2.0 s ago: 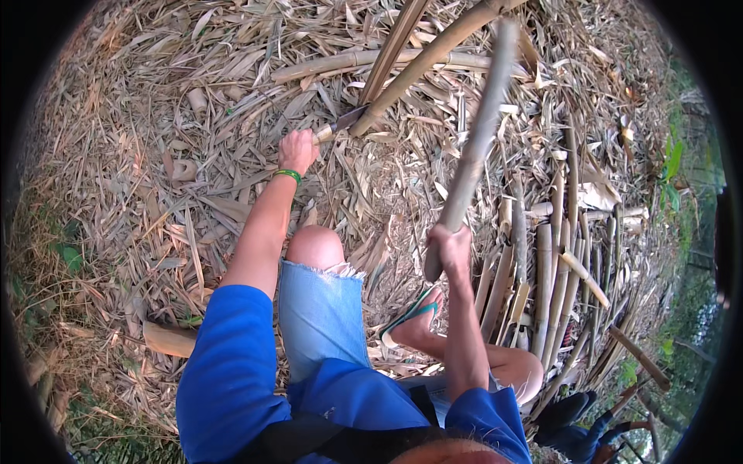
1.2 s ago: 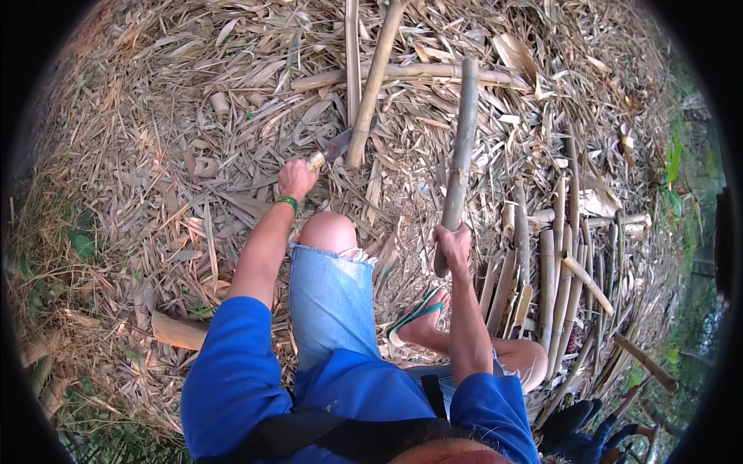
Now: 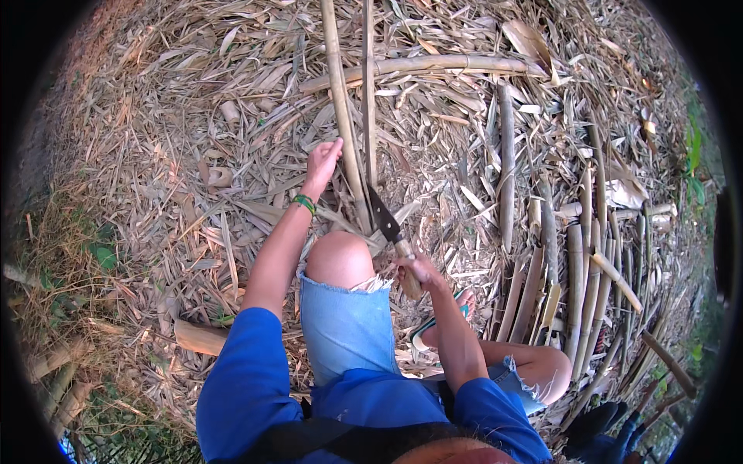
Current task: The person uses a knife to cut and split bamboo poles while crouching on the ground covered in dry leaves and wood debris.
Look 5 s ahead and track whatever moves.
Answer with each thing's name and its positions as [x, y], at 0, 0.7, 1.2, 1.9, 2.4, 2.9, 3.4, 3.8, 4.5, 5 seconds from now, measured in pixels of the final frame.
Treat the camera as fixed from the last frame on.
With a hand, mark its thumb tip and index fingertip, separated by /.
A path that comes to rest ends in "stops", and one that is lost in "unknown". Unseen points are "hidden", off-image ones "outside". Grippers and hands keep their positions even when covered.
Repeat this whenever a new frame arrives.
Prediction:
large knife with wooden handle: [395, 238] [390, 259] [388, 237] [390, 264] [407, 218] [429, 198] stops
split bamboo half, wider: [342, 110] [362, 131] [332, 128] [238, 153] [149, 161] [133, 199] [152, 218] [248, 136] [474, 98] [579, 256]
split bamboo half, narrower: [369, 99] [369, 99] [369, 99] [369, 99] [369, 99] [342, 96] [358, 105] [559, 200] [530, 335] [535, 394]
left hand: [340, 139]/[339, 149] [376, 86]/[351, 95] [319, 57]/[315, 73] [238, 150]/[243, 142] [98, 180]/[123, 131] [132, 220]/[157, 177] [138, 240]/[144, 193] [197, 121]/[197, 96] outside [603, 220]/[578, 190]
right hand: [393, 261]/[397, 263] [393, 287]/[398, 283] [394, 267]/[401, 267] [406, 291]/[413, 287] [405, 260]/[408, 255] [358, 195]/[368, 187] [389, 186]/[386, 174] [581, 282]/[587, 268] [501, 416]/[524, 417] [542, 305]/[574, 307]

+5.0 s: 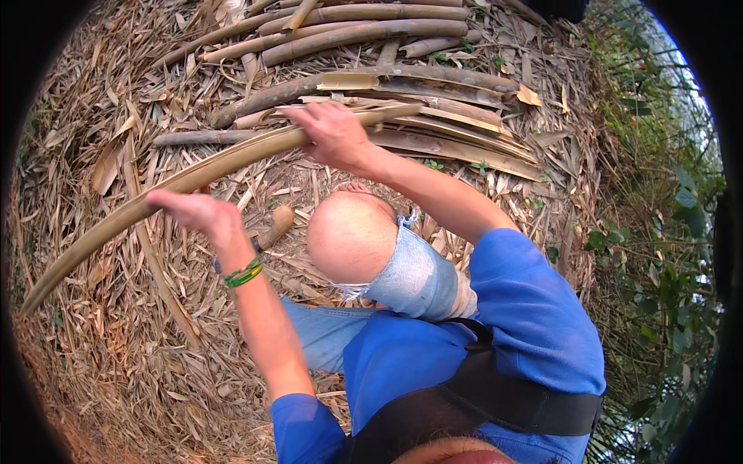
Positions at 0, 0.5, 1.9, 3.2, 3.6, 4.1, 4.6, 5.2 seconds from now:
large knife with wooden handle: [261, 240] [261, 240] [261, 240] [261, 240] [261, 240] [253, 227] [170, 263] [88, 306]
split bamboo half, wider: [203, 172] [410, 112] [310, 115] [310, 115] hidden hidden hidden hidden
thick bamboo pole section: [362, 31] [362, 31] [359, 43] [83, 292] [151, 288] [206, 266] [209, 268] [208, 253]
left hand: [147, 198]/[158, 185] [252, 248]/[249, 256] [309, 240]/[328, 254] [192, 253]/[170, 293] [231, 271]/[227, 298] [251, 246]/[254, 269] [274, 245]/[274, 271] [278, 226]/[278, 249]
right hand: [299, 151]/[287, 111] [496, 141]/[491, 123] [330, 54]/[321, 38] [25, 281]/[20, 260] [183, 251]/[181, 236] [292, 228]/[274, 213] [196, 270]/[194, 266] [110, 316]/[108, 304]

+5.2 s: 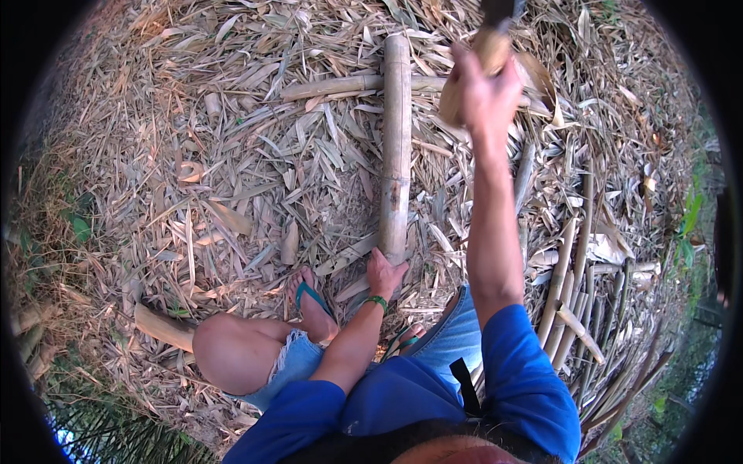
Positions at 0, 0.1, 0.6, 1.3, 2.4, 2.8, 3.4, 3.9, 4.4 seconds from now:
large knife with wooden handle: [493, 29] [557, 18] [390, 98] [432, 113] [462, 135] [451, 72] [420, 116] [428, 120] [437, 132]
thick bamboo pole section: [396, 157] [401, 156] [379, 157] [414, 165] [396, 159] [398, 160] [405, 164] [408, 178] [412, 159]
left hand: [404, 263]/[377, 250] [407, 266]/[378, 250] [396, 265]/[364, 249] [403, 271]/[376, 249] [399, 266]/[371, 257] [408, 266]/[378, 259] [416, 270]/[387, 263] [412, 276]/[386, 265] [413, 275]/[386, 263]
right hand: [451, 53]/[462, 55] outside [384, 120]/[386, 127] [419, 137]/[421, 145] [429, 168]/[437, 169] [424, 106]/[428, 108] [407, 141]/[409, 149] [415, 142]/[415, 143] [420, 152]/[425, 149]

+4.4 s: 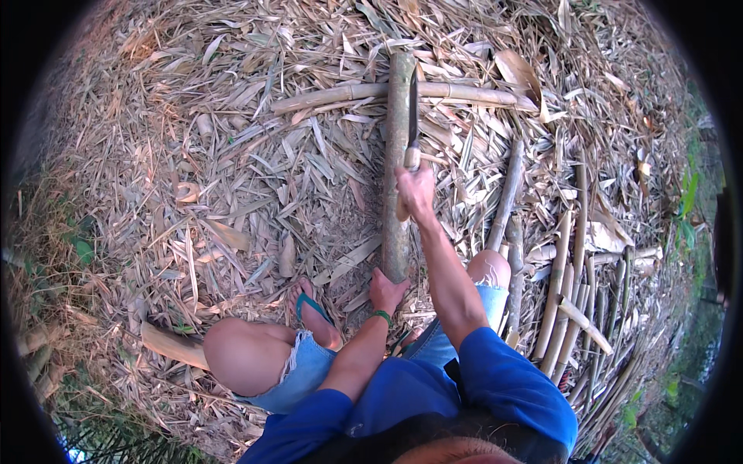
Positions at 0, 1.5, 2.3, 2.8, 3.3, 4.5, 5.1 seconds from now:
large knife with wooden handle: [413, 142] [397, 154] [413, 211] [442, 181] [467, 188] [448, 184] [446, 200]
thick bamboo pole section: [397, 168] [391, 177] [385, 147] [348, 163] [311, 178] [336, 156] [386, 166]
left hand: [407, 281]/[381, 272] [408, 283]/[379, 275] [395, 255]/[367, 248] [289, 279]/[286, 255] [329, 200]/[329, 223] [384, 258]/[348, 244] [396, 264]/[363, 243]
right hand: [400, 162]/[405, 158] [388, 188]/[403, 185] [399, 241]/[403, 240] [427, 216]/[429, 212] [447, 219]/[448, 220] [434, 223]/[437, 220] [431, 227]/[436, 229]

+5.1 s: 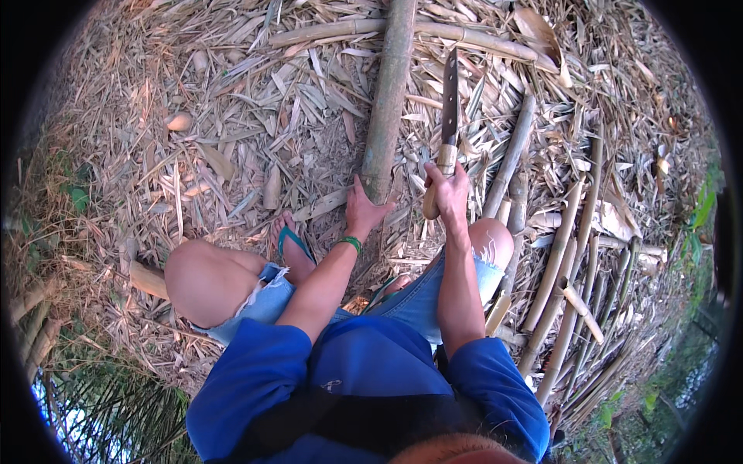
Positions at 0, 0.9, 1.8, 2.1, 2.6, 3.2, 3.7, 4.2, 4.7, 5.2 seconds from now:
large knife with wooden handle: [448, 137] [405, 98] [400, 120] [421, 127] [394, 95] outside [388, 124] [387, 118] [404, 120] [422, 105]
thick bamboo pole section: [388, 99] [389, 90] [389, 84] [401, 91] [375, 87] [383, 87] [375, 90] [378, 87] [402, 92] [395, 91]
left hand: [389, 203]/[357, 177] [395, 206]/[366, 186] [394, 211]/[368, 189] [398, 210]/[372, 189] [390, 205]/[361, 187] [395, 204]/[368, 186] [396, 210]/[367, 188] [392, 207]/[366, 180] [395, 211]/[371, 182] [385, 210]/[358, 183]
right hand: [428, 163]/[434, 168] [392, 139]/[397, 134] [386, 147]/[390, 152] [402, 155]/[402, 159] [385, 127]/[383, 131] outside [375, 151]/[381, 154] [370, 148]/[384, 147] [380, 149]/[396, 146] [412, 148]/[419, 142]

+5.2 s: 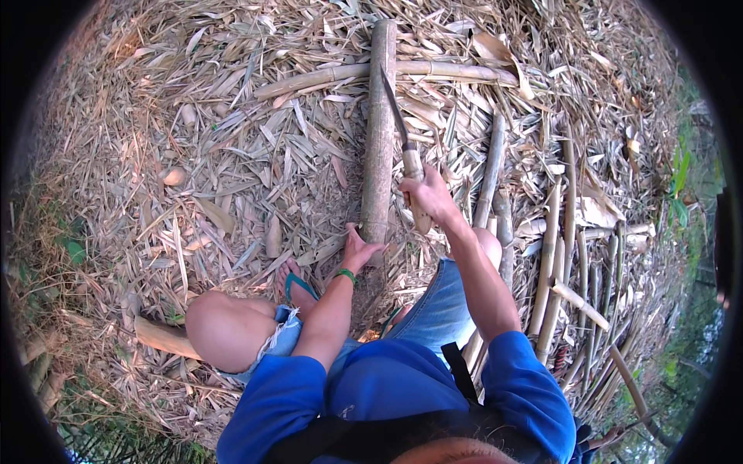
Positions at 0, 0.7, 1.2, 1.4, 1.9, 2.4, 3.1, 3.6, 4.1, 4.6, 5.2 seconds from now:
large knife with wooden handle: [407, 145] [425, 171] [390, 152] [387, 127] [378, 148] [375, 144] [416, 151] [411, 29] [403, 90] [366, 94] [394, 73]
thick bamboo pole section: [378, 133] [343, 135] [361, 136] [360, 137] [365, 132] [365, 135] [369, 169] [371, 167] [384, 164] [370, 171] [368, 177]
left hand: [383, 246]/[354, 224] [360, 240]/[325, 229] [384, 244]/[353, 231] [383, 244]/[353, 231] [389, 253]/[359, 240] [387, 248]/[359, 235] [386, 289]/[358, 278] [392, 291]/[364, 280] [397, 289]/[370, 275] [390, 290]/[362, 276] [379, 301]/[361, 284]
right hand: [404, 185]/[408, 179] [411, 191]/[413, 192] [376, 186]/[376, 185] [381, 162]/[380, 161] [371, 178]/[379, 173] [375, 169]/[378, 168] [409, 201]/[415, 196] [381, 52]/[391, 66] [391, 109]/[391, 114] [360, 113]/[369, 118] [386, 83]/[387, 91]

